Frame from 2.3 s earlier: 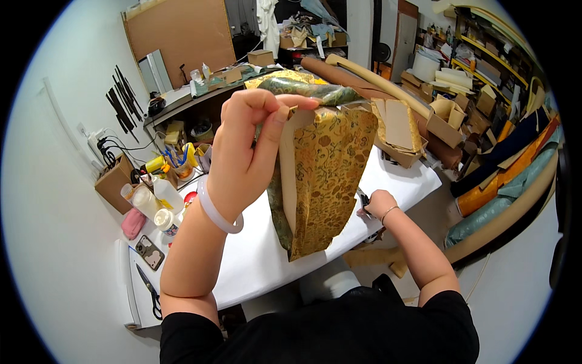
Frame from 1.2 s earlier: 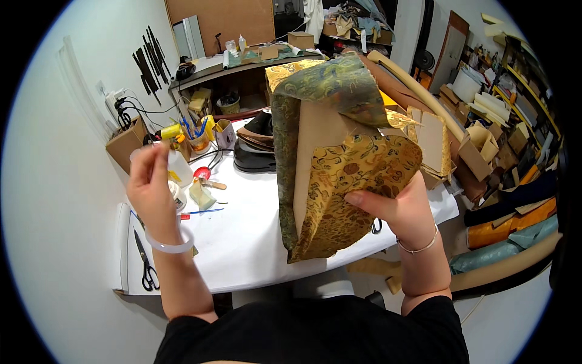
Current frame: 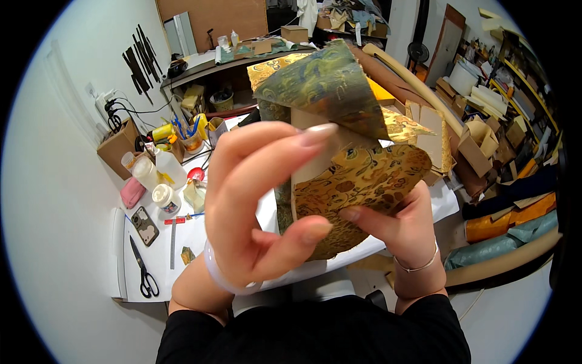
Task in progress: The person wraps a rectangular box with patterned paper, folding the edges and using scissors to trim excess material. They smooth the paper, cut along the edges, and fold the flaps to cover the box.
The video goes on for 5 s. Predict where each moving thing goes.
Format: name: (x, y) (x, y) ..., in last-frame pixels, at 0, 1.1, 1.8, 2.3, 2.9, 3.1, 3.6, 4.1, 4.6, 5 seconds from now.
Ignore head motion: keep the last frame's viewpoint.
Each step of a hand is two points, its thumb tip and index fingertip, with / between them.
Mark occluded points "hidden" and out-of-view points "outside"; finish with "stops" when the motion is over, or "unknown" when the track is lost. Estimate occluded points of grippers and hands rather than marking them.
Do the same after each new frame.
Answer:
cardboard box covered in gold and green patterned paper: (338, 150) (321, 140) (302, 148) (301, 155) (331, 163) (332, 163) (337, 156) (332, 154) (336, 155) (325, 155)
left hand: (326, 236)/(302, 134) (326, 197)/(306, 176) (315, 189)/(310, 181) (319, 191)/(312, 179) (327, 193)/(300, 162) (339, 188)/(300, 148) (316, 132)/(297, 145) (238, 76)/(284, 129) (298, 197)/(322, 119) (227, 129)/(266, 80)
right hand: (346, 215)/(343, 180) (366, 185)/(416, 80) (369, 151)/(268, 42) (375, 157)/(282, 42) (385, 186)/(383, 120) (355, 198)/(349, 154) (348, 195)/(347, 160) (350, 197)/(346, 160) (353, 190)/(402, 81) (349, 194)/(374, 106)

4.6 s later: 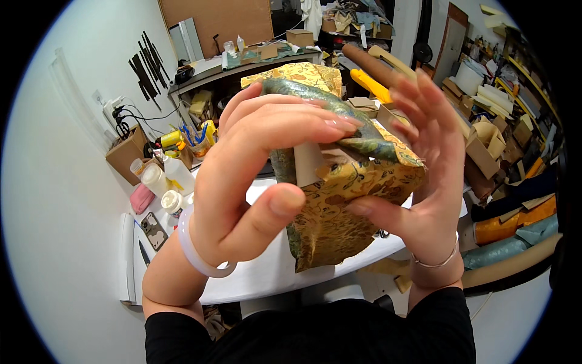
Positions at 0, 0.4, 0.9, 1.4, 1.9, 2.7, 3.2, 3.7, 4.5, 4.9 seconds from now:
cardboard box covered in gold and green patterned paper: (338, 168) (328, 167) (317, 161) (312, 154) (322, 159) (310, 153) (315, 158) (332, 165) (321, 158) (329, 156)
left hand: (296, 216)/(324, 133) (228, 152)/(268, 96) (338, 171)/(287, 182) (330, 173)/(290, 187) (293, 151)/(296, 159) (315, 194)/(295, 179) (317, 189)/(276, 137) (300, 154)/(278, 140) (340, 222)/(254, 113) (338, 184)/(320, 101)
right hand: (357, 201)/(405, 89) (353, 204)/(376, 118) (351, 205)/(371, 123) (345, 209)/(371, 120) (347, 209)/(374, 124) (343, 208)/(381, 131) (345, 207)/(371, 131) (348, 200)/(377, 120) (330, 247)/(379, 85) (349, 222)/(389, 94)

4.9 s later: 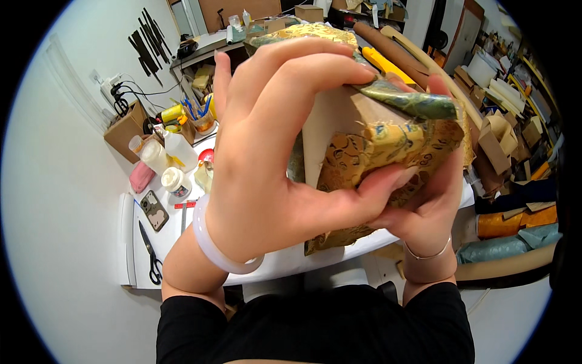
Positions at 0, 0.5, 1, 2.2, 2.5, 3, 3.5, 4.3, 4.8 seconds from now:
cardboard box covered in gold and green patterned paper: (364, 136) (364, 176) (321, 224) (331, 248) (329, 255) (331, 254) (331, 264) (331, 250) (335, 241)
left hand: (370, 170)/(360, 67) (366, 118)/(324, 7) (244, 93)/(201, 36) (335, 296)/(342, 285) (336, 296)/(307, 268) (329, 301)/(320, 293) (332, 309)/(324, 305) (335, 309)/(320, 292) (355, 289)/(359, 286)
right hand: (385, 219)/(427, 73) (349, 248)/(343, 202) (349, 200)/(341, 177) (376, 242)/(349, 228) (359, 298)/(355, 265) (350, 290)/(349, 275) unknown

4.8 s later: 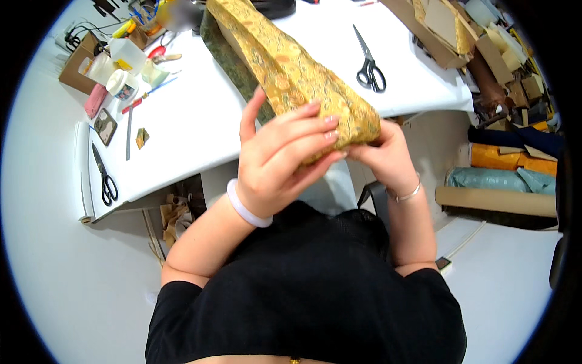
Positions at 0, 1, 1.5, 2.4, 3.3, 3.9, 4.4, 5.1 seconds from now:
cardboard box covered in gold and green patterned paper: (291, 82) (268, 66) (289, 79) (297, 84) (285, 88) stops
black-handled scissors with silver blades: (368, 62) (369, 57) (376, 65) (497, 143) (415, 166) (387, 172) (379, 172) (382, 175)
left hand: (330, 153)/(333, 136) (334, 160)/(334, 147) (330, 156)/(328, 151) (322, 142)/(324, 142) (317, 143)/(318, 140) (318, 143)/(316, 142) (321, 146)/(319, 143) (314, 133)/(313, 135)
right hand: (345, 149)/(340, 128) (363, 79)/(378, 76) (377, 77)/(390, 85) (465, 202)/(485, 173) (472, 207)/(469, 180) (456, 194)/(452, 179) (445, 193)/(443, 182) (449, 204)/(444, 195)

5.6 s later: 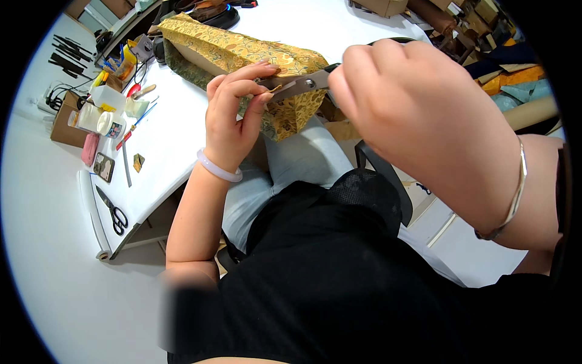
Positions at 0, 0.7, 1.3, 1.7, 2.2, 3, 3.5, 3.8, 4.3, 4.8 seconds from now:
cardboard box covered in gold and green patterned paper: (244, 59) (249, 60) (220, 59) (205, 50) (209, 56) (224, 64) (223, 63) (232, 67) (272, 43) (286, 36)
black-handled scissors with silver blades: (314, 83) (303, 93) (379, 38) (310, 35) stops
small gold paper scrap: (275, 89) (272, 86) (257, 76) (270, 84) (260, 78) (138, 178) stops
left hand: (266, 91)/(261, 90) (262, 87)/(260, 86) (253, 85)/(251, 81) (268, 100)/(263, 92) (264, 93)/(264, 87) (149, 146)/(136, 129) (214, 84)/(230, 42) (203, 95)/(220, 51) (166, 88)/(177, 92) (152, 62)/(179, 51)
right hand: (383, 85)/(381, 81) (372, 111)/(374, 108) (387, 52)/(392, 45) (325, 45)/(328, 32) (213, 27)/(213, 41) (221, 35)/(223, 51) (299, 45)/(276, 65) (320, 123)/(302, 110) (392, 49)/(357, 14) (431, 36)/(408, 6)

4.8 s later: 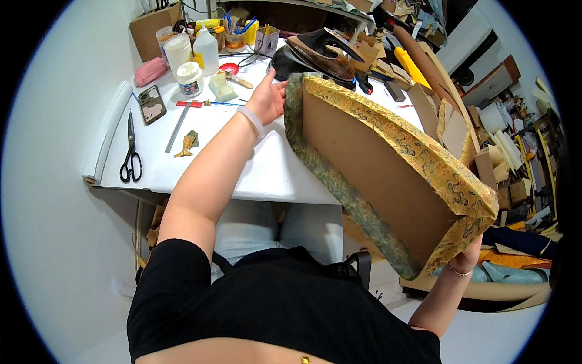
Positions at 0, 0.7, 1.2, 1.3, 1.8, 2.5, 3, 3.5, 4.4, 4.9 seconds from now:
cardboard box covered in gold and green patterned paper: (387, 168) (395, 88) (413, 70) (407, 69) (414, 77) (419, 75) (437, 70) (440, 57) (428, 62) (425, 71)
black-handled scissors with silver blades: (395, 163) (395, 163) (395, 163) (395, 163) (395, 163) (395, 163) (395, 163) (386, 172) (557, 197) (543, 120)
left hand: (272, 68)/(297, 81) (285, 85)/(286, 90) (421, 86)/outside (443, 77)/(456, 13) (402, 30)/(433, 15) (432, 75)/(453, 15) (432, 50)/(448, 30) (437, 56)/(445, 39) (442, 50)/(444, 37) (445, 42)/(445, 28)
right hand: (460, 239)/(465, 208) (475, 35)/(454, 29) outside/(403, 8) outside/(398, 2) outside/(401, 8) outside/(398, 2) (411, 154)/(412, 154) (386, 175)/(390, 173) (524, 236)/(544, 225) unknown

